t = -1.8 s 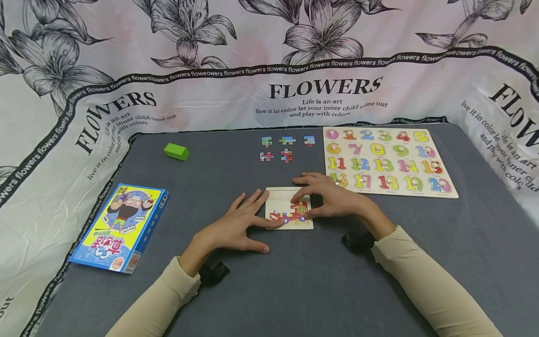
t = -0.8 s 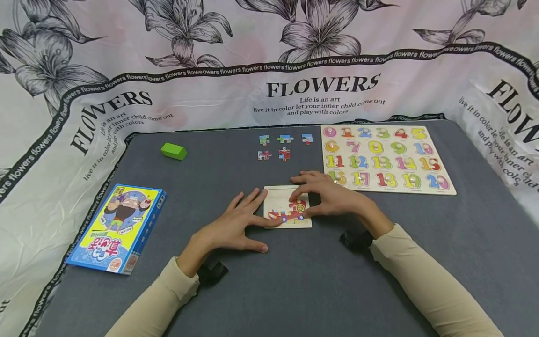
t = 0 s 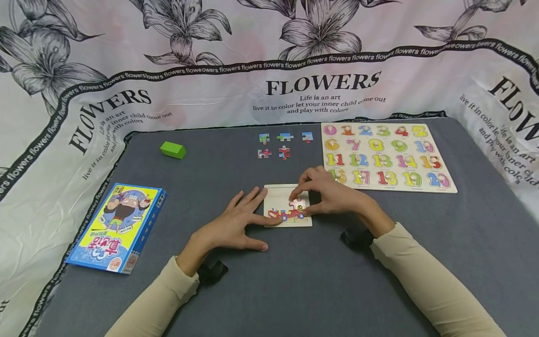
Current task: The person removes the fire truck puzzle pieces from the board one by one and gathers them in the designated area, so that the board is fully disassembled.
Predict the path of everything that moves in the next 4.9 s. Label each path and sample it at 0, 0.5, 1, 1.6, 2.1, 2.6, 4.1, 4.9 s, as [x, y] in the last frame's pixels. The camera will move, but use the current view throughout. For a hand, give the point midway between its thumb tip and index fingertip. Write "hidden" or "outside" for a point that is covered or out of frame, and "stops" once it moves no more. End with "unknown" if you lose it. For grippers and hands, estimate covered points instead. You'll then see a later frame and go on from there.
red jigsaw piece with yellow hose reel: [298, 205] [298, 205] [298, 205] [298, 201] [298, 198] [300, 191] [310, 159] [308, 156]
right hand: [300, 208] [300, 207] [301, 205] [301, 201] [301, 197] [303, 191] [314, 159] [311, 155]

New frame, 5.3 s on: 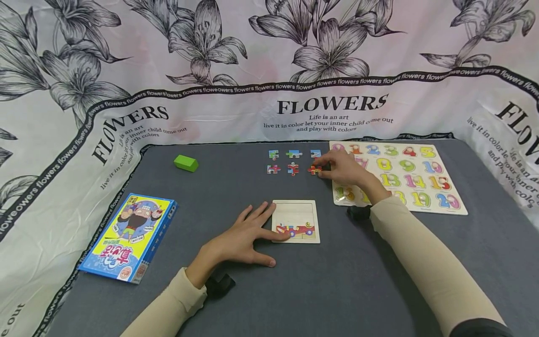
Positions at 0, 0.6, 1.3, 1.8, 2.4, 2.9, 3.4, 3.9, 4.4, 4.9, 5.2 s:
right hand: [319, 169] [321, 170] [321, 169] [320, 168] [312, 183] [300, 209] [298, 217] [298, 216] [298, 216] [293, 222] [290, 226]

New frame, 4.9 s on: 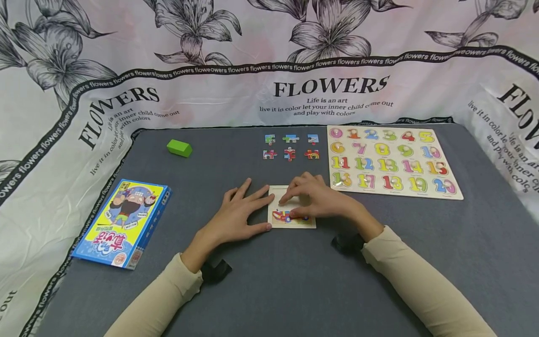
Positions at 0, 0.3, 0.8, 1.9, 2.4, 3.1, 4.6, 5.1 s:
jigsaw corner piece with red and white stripes: [279, 215] [279, 215] [279, 215] [279, 216] [280, 215] [280, 214] [282, 195] [279, 178]
right hand: [289, 209] [287, 213] [286, 214] [287, 213] [286, 213] [284, 217] [286, 196] [284, 180]

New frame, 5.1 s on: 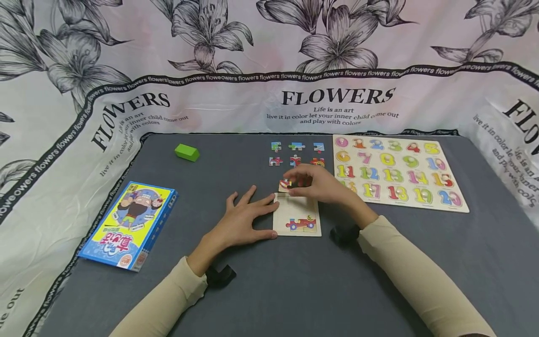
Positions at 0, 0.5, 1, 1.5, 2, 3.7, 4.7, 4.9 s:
jigsaw corner piece with red and white stripes: [286, 184] [279, 180] [274, 177] stops
right hand: [290, 186] [283, 179] [279, 177] [281, 178] [281, 178] [301, 196] [301, 219] [301, 220]

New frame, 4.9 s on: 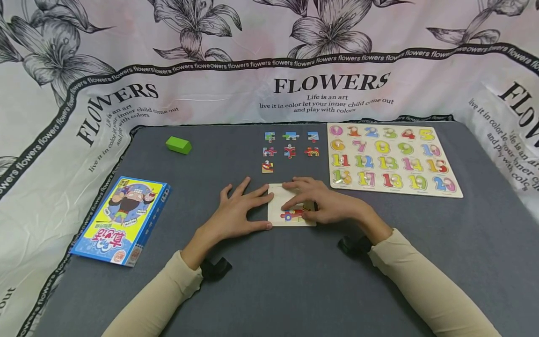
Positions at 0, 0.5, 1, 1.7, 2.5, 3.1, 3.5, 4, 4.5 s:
red jigsaw edge piece with blue wheel: [291, 215] [291, 215] [291, 215] [291, 215] [291, 215] [290, 207] [292, 200] [295, 186] [290, 174]
right hand: [296, 211] [297, 212] [296, 211] [295, 216] [294, 217] [294, 208] [295, 200] [299, 187] [294, 174]

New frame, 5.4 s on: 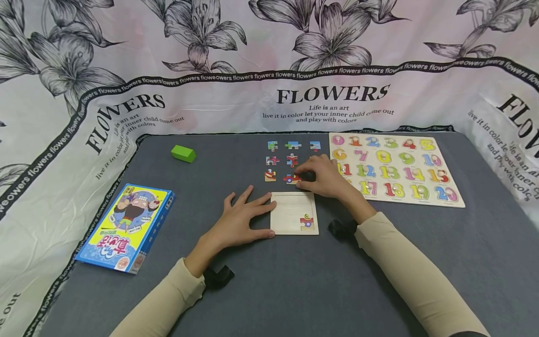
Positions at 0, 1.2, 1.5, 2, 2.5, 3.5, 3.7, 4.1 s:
right hand: [299, 179] [298, 178] [299, 177] [306, 182] [308, 203] [308, 226] stops

